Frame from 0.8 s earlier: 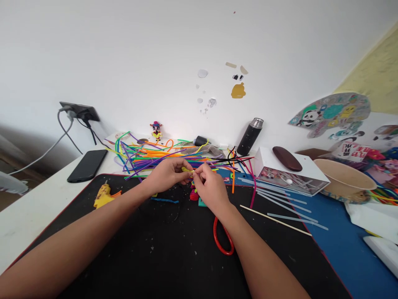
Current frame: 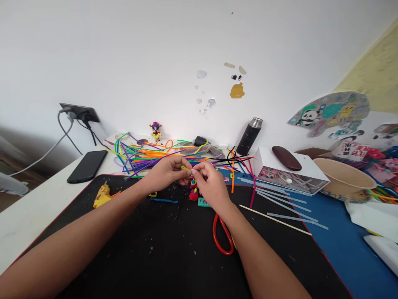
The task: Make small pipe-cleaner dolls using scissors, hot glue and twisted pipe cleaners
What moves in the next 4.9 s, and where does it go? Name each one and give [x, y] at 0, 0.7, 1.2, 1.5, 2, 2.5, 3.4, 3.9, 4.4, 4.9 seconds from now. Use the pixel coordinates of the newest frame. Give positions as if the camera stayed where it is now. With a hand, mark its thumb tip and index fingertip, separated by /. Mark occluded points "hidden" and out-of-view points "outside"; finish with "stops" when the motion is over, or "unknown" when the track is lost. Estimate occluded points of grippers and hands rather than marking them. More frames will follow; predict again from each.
left hand: [196, 173]/[192, 171] [195, 173]/[190, 170] [193, 174]/[190, 170] [190, 172]/[189, 172] [191, 174]/[188, 172] [188, 172]/[188, 172] [188, 172]/[189, 171] [188, 175]/[190, 167] [191, 177]/[189, 170] [193, 173]/[188, 171]

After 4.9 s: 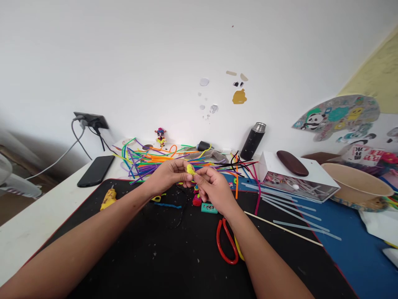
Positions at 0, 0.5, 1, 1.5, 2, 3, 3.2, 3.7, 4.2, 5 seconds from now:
left hand: [196, 178]/[191, 176] [198, 175]/[194, 174] [195, 174]/[195, 165] [195, 175]/[194, 168] [191, 175]/[188, 170] [192, 175]/[191, 172] stops

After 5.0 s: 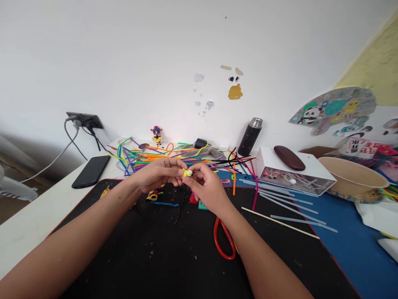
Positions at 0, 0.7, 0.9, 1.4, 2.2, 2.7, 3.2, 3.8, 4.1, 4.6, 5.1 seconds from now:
left hand: [185, 173]/[187, 169] [187, 174]/[186, 168] [187, 173]/[186, 169] [188, 174]/[186, 170] [186, 174]/[186, 171] [183, 171]/[184, 168] [183, 171]/[185, 168] [185, 173]/[187, 171] [186, 178]/[189, 177] [188, 172]/[185, 170] [188, 176]/[186, 171]
right hand: [182, 177]/[188, 175] [183, 175]/[188, 174] [182, 176]/[188, 176] [182, 176]/[190, 178] [181, 178]/[190, 181] [183, 175]/[188, 177] [185, 173]/[190, 178] [185, 172]/[190, 179] [183, 174]/[189, 181] [183, 176]/[186, 178] [189, 170]/[190, 173]

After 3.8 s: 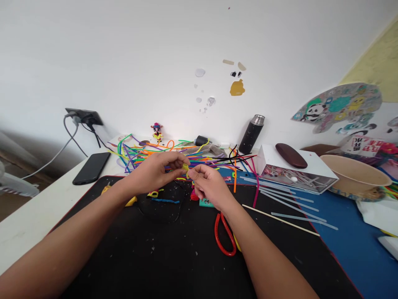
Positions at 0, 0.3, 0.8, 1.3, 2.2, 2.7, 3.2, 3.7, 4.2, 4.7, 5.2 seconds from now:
right hand: [187, 169]/[191, 177] [184, 171]/[190, 178] [185, 173]/[187, 176] [190, 167]/[191, 171] [186, 174]/[186, 170] [186, 176]/[187, 175] [185, 176]/[187, 176] [187, 171]/[192, 179] [186, 170]/[193, 178] [188, 170]/[189, 177] [186, 171]/[189, 180]

